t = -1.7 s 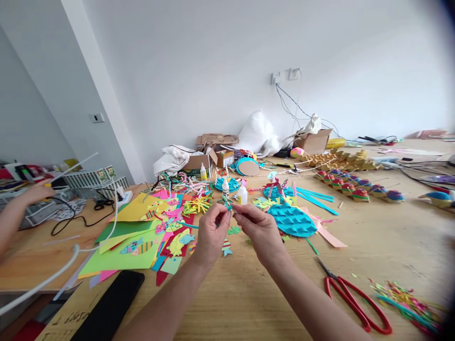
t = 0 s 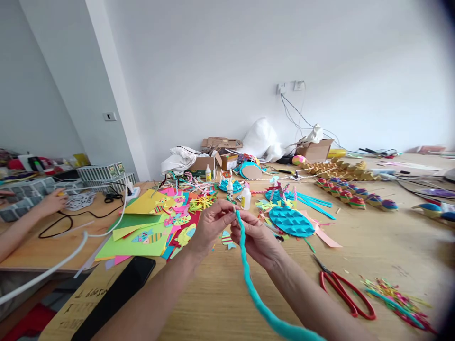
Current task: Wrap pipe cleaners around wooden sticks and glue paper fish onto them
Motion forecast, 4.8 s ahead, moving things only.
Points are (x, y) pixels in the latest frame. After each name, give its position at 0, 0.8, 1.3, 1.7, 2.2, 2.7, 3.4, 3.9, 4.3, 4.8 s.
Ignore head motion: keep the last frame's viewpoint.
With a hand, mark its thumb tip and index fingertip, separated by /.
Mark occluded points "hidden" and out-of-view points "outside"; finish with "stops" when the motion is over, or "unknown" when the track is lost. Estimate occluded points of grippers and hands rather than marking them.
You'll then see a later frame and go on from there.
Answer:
turquoise pipe cleaner: (250, 284) (235, 225) (233, 213) (233, 212) (242, 228) (245, 230) (231, 220) (237, 229) (241, 230) (232, 225)
thin wooden stick: (249, 250) (264, 237) (272, 230) (273, 237) (274, 247) (276, 258) (292, 255) (303, 252) (300, 241) (296, 228)
left hand: (237, 214)/(238, 213) (231, 220)/(232, 221) (232, 213)/(229, 213) (232, 211)/(228, 212) (235, 224)/(238, 223) (233, 232)/(235, 229) (229, 215)/(223, 228) (236, 226)/(239, 226) (237, 231)/(236, 235) (233, 216)/(228, 234)
right hand: (239, 222)/(235, 215) (238, 230)/(238, 237) (235, 224)/(232, 229) (241, 224)/(233, 226) (243, 231)/(238, 234) (240, 237)/(240, 237) (241, 228)/(236, 232) (243, 230)/(241, 233) stops

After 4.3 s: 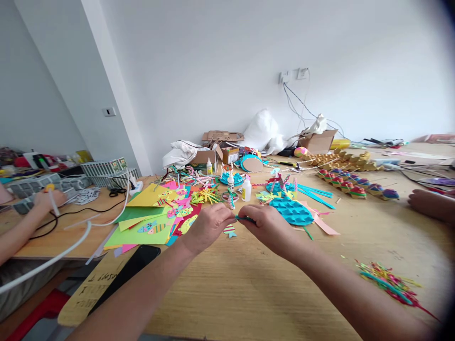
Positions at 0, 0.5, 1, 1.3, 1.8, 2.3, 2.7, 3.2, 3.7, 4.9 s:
thin wooden stick: (297, 227) (294, 216) hidden hidden hidden hidden hidden (274, 206) hidden (278, 208)
left hand: (237, 219)/(236, 223) (233, 206)/(229, 222) (235, 221)/(234, 223) (234, 219)/(230, 229) (234, 215)/(233, 228) (230, 223)/(227, 226) (229, 228)/(231, 230) (237, 216)/(237, 236) (235, 224)/(232, 229) (239, 218)/(236, 234)

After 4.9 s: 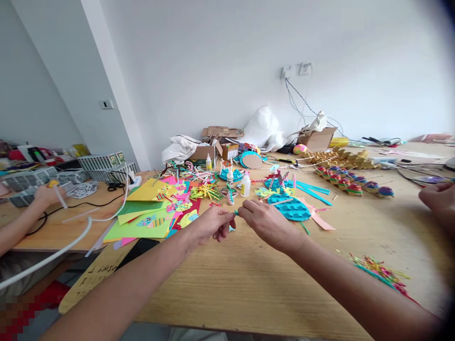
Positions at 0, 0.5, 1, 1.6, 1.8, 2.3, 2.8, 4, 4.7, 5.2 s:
turquoise pipe cleaner: (235, 214) (237, 215) (235, 217) (236, 214) (235, 215) (235, 214) (235, 215) (230, 215) (237, 203) (240, 198)
thin wooden stick: (277, 203) (276, 201) (274, 200) (275, 200) (275, 200) hidden hidden (257, 202) (241, 231) (241, 228)
left hand: (238, 212)/(235, 228) (234, 221)/(230, 223) (236, 214)/(233, 231) (234, 217)/(231, 229) (236, 214)/(233, 229) (232, 220)/(229, 224) (238, 221)/(235, 227) (232, 219)/(230, 208) (242, 212)/(247, 214) (248, 208)/(239, 209)

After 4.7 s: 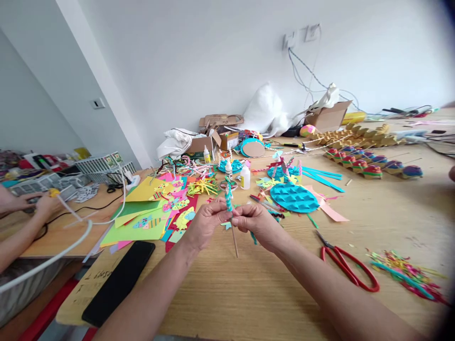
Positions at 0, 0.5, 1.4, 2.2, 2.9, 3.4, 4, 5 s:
turquoise pipe cleaner: (229, 201) (231, 196) (233, 194) (233, 193) (233, 194) (231, 193) stops
left hand: (234, 212)/(240, 213) (240, 207)/(231, 208) (242, 202)/(233, 210) (241, 202)/(235, 212) (240, 203)/(240, 212) (243, 201)/(234, 206) stops

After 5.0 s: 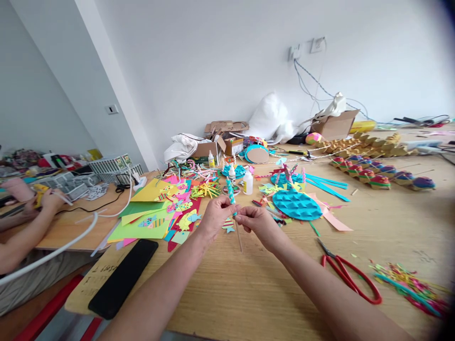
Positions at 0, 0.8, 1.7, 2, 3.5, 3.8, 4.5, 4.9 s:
turquoise pipe cleaner: (231, 195) (232, 196) (232, 193) (231, 192) (226, 193) (223, 194) (216, 197) (184, 188)
thin wooden stick: (237, 228) (236, 229) (238, 227) (237, 226) (239, 223) (239, 226) (231, 215) (219, 212)
left hand: (242, 204)/(232, 211) (242, 205)/(233, 214) (242, 205)/(235, 213) (244, 204)/(234, 210) (236, 206)/(232, 211) (233, 206)/(228, 212) (233, 210)/(229, 212) (204, 198)/(202, 199)

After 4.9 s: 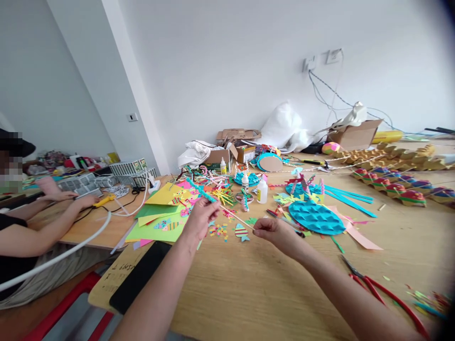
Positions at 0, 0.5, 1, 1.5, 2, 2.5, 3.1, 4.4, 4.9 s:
turquoise pipe cleaner: (202, 192) (219, 206) (244, 222) (247, 219) (242, 222) (265, 245) (279, 237) stops
thin wooden stick: (236, 218) (239, 273) (261, 275) stops
left hand: (222, 203)/(219, 204) (243, 225)/(239, 225) (259, 250)/(259, 252) (251, 235)/(250, 225) (238, 218)/(237, 217) (261, 239)/(260, 240) (254, 237)/(255, 231) (260, 247)/(269, 247) (255, 248)/(256, 257)
right hand: (254, 230)/(256, 236) (277, 276)/(272, 278) (257, 240)/(256, 243) (260, 239)/(260, 243) (265, 238)/(265, 229) (286, 258)/(281, 252) (304, 248)/(302, 252) (300, 257)/(301, 263) (320, 258)/(321, 268)

